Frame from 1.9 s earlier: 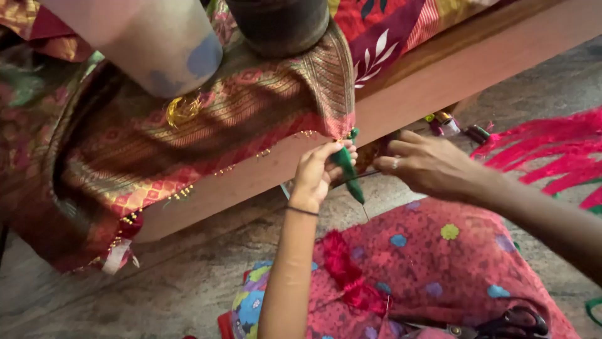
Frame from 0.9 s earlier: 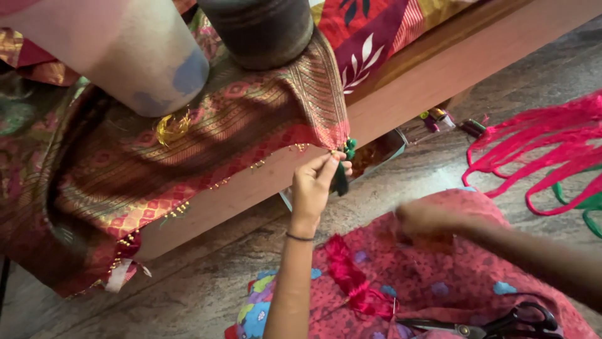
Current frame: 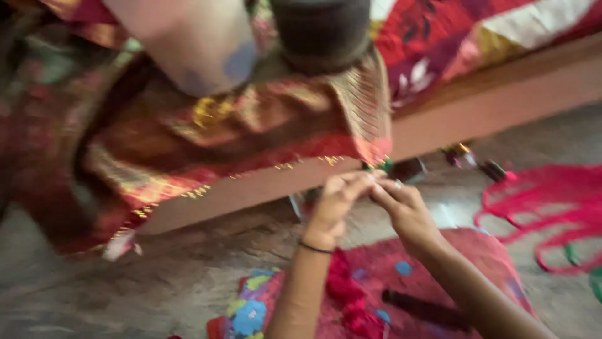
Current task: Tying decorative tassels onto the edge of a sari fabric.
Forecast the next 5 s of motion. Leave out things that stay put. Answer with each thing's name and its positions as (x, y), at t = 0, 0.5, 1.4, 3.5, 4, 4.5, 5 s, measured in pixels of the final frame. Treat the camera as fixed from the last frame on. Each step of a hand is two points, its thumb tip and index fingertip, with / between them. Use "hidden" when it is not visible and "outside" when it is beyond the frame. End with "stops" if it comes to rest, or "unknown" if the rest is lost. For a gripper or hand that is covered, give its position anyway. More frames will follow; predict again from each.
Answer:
green thread bundle with needle: (375, 177) (361, 172) hidden (347, 197) (354, 193) (349, 191) (347, 206)
gold thread strand: hidden hidden (188, 116) hidden hidden hidden (350, 180)
left hand: (368, 177)/(381, 176) (362, 178)/(365, 175) (348, 181)/(340, 176) (346, 178)/(349, 180) (352, 180)/(356, 182) (350, 177)/(353, 179) (345, 182)/(355, 184)
right hand: (376, 190)/(365, 188) (395, 178)/(390, 166) (202, 119)/(199, 108) outside unknown

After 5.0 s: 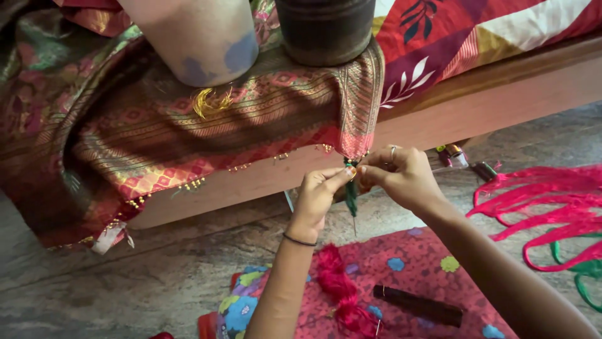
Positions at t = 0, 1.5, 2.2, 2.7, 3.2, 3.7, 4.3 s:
green thread bundle with needle: (351, 195) (349, 166) (342, 169) (343, 168) (344, 167) (353, 163) (353, 166)
left hand: (349, 171)/(359, 174) (346, 170)/(348, 168) (344, 171)/(345, 169) (348, 170)/(346, 170) (344, 172)/(344, 170) (358, 171)/(352, 168) (359, 174)/(355, 174)
right hand: (362, 168)/(360, 172) (361, 174)/(358, 170) (357, 175)/(349, 165) (359, 176)/(349, 166) (354, 173)/(352, 165) (369, 183)/(356, 170) (367, 162)/(367, 166)

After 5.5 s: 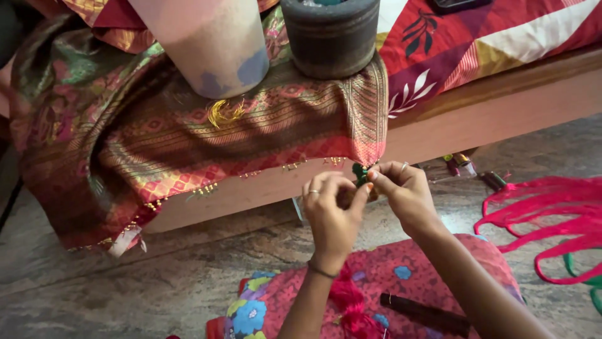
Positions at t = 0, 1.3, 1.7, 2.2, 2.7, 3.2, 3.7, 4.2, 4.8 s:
green thread bundle with needle: (361, 179) (369, 192) (370, 180) (371, 181) (372, 182) (367, 174) (384, 171) (382, 176) (392, 171)
gold thread strand: (367, 180) hidden (367, 177) (372, 172) (366, 164) stops
left hand: (370, 187)/(357, 183) (362, 177)/(357, 176) (356, 173)/(358, 175) (365, 173)/(364, 172) (363, 168)/(361, 166) (369, 174)/(362, 169) (364, 168)/(362, 168) (361, 170)/(360, 171) (359, 165)/(368, 171)
right hand: (373, 175)/(369, 177) (369, 181)/(367, 174) (377, 178)/(376, 178) (377, 179)/(376, 182) (375, 169)/(375, 160) (377, 171)/(375, 161) (379, 175)/(375, 167) (376, 178)/(374, 176) (398, 155)/(394, 155)

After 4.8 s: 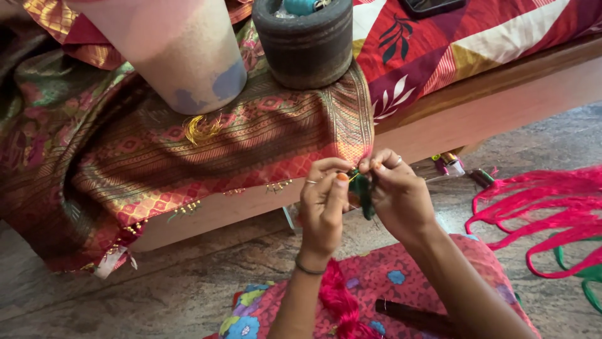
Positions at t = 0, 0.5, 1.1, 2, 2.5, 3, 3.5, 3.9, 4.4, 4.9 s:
black-handled scissors: hidden hidden outside outside (496, 336) (427, 256) (430, 248) (452, 238) (469, 224) (480, 219)
green thread bundle with needle: (364, 194) (361, 192) (397, 192) (399, 192) (399, 192) (399, 192) (399, 192) (393, 167) (410, 171) (399, 188)
gold thread strand: (353, 176) (341, 196) (342, 189) (344, 182) (336, 184) (339, 188) hidden hidden hidden hidden
left hand: (340, 177)/(351, 182) (336, 164)/(340, 184) (372, 187)/(350, 185) (336, 190)/(337, 191) (328, 194)/(331, 195) (333, 195)/(335, 197) (344, 184)/(344, 185) (368, 160)/(361, 153) (367, 165)/(377, 164) (366, 173)/(376, 177)
right hand: (380, 164)/(376, 164) (361, 165)/(360, 165) outside outside outside (454, 286)/(454, 294) (449, 272)/(460, 284) (476, 266)/(480, 275) (483, 250)/(495, 258) (489, 258)/(516, 245)

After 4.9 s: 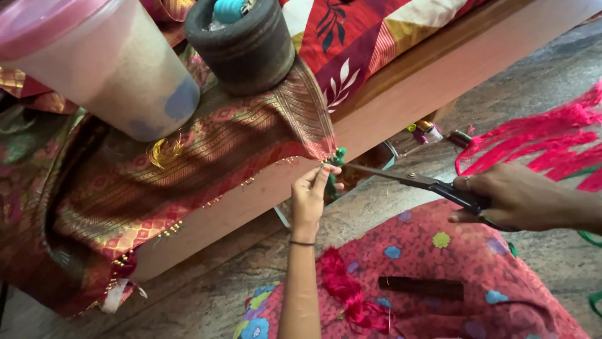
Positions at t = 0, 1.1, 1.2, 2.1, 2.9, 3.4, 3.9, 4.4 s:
black-handled scissors: (437, 187) (398, 183) (398, 185) (451, 223) hidden hidden hidden hidden
green thread bundle with needle: (332, 182) (308, 212) (308, 215) (305, 224) (297, 208) (346, 225) (318, 211) (323, 228)
left hand: (325, 167)/(336, 169) (316, 190)/(327, 191) (316, 189)/(327, 190) (307, 191)/(318, 190) (295, 195)/(303, 191) (278, 202)/(278, 208) (258, 181)/(256, 179) (253, 179)/(253, 174)
right hand: (451, 223)/(475, 205) (421, 226)/(428, 191) (419, 227)/(434, 193) (456, 258)/(465, 235) (335, 224)/(335, 228) (375, 238)/(377, 238) (344, 240)/(341, 234) (350, 244)/(348, 241)

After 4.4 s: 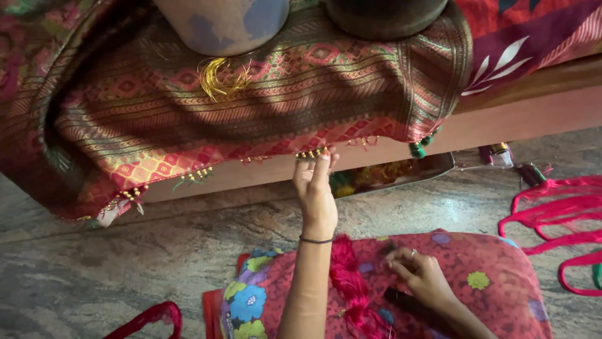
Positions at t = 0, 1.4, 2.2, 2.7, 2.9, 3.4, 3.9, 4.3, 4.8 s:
green thread bundle with needle: (388, 250) (378, 256) (374, 232) (371, 211) (369, 200) hidden hidden hidden hidden
left hand: (323, 156)/(325, 150) (323, 167)/(324, 161) (321, 171)/(320, 165) (331, 182)/(333, 176) (331, 188)/(332, 182) (332, 188)/(334, 182) (330, 186)/(332, 179) stops
right hand: (391, 265)/(388, 260) (379, 269)/(377, 269) (388, 264)/(385, 257) (357, 181)/(354, 169) (348, 177)/(347, 172) (347, 177)/(344, 175) (341, 175)/(341, 172) stops

